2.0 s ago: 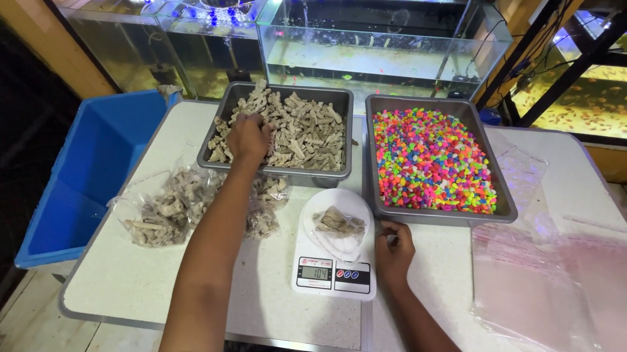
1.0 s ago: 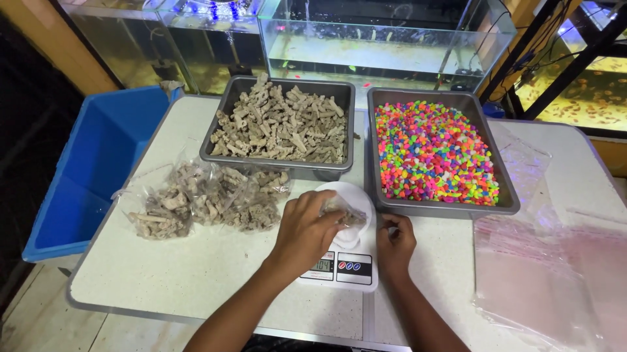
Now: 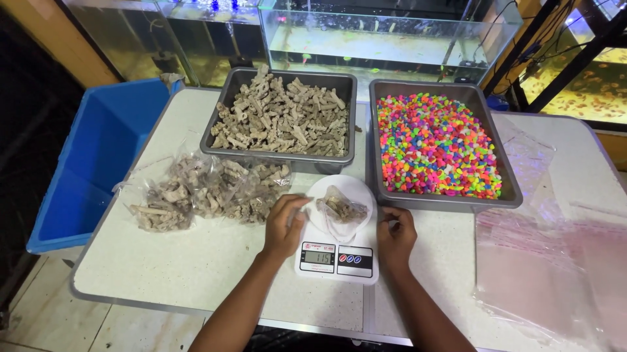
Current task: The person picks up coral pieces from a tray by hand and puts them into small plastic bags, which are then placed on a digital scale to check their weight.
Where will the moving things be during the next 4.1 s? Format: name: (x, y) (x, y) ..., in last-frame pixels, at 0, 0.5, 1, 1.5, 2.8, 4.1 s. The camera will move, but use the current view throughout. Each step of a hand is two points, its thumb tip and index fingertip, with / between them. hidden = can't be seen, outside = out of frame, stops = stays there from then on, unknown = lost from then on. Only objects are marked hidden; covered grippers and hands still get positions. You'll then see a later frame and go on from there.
left hand: (302, 211)/(310, 200) (305, 210)/(312, 200) (303, 202)/(306, 196) (274, 143)/(277, 135) (276, 179)/(275, 171) (310, 228)/(313, 217)

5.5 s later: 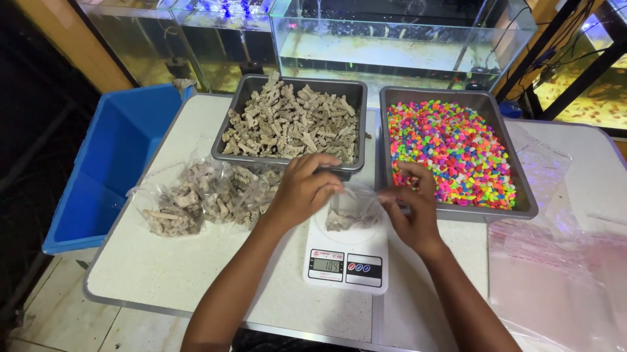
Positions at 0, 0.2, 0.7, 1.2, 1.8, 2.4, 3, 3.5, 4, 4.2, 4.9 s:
left hand: (343, 186)/(338, 185) (341, 190)/(338, 193) (338, 189)/(330, 190) (340, 198)/(338, 174) (311, 215)/(316, 195) (323, 224)/(325, 199) (319, 220)/(320, 198) (292, 160)/(291, 151) (285, 132)/(284, 124) (288, 104)/(283, 89) (307, 112)/(303, 94)
right hand: (382, 194)/(382, 194) (374, 208)/(372, 203) (373, 195)/(383, 196) (376, 204)/(390, 179) (398, 229)/(400, 221) (384, 225)/(386, 216) (389, 223)/(390, 215) (393, 220)/(393, 214) (397, 221)/(397, 213) stops

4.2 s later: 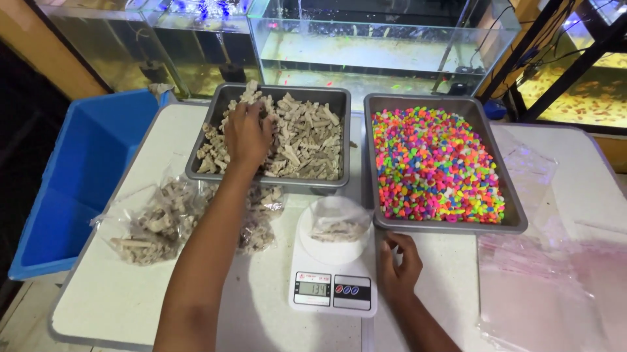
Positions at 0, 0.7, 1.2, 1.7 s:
pale branched coral piece: hidden (282, 126) (334, 207) hidden
left hand: (266, 118)/(261, 102) (285, 131)/(279, 112) (331, 219)/(350, 203) (343, 219)/(349, 204)

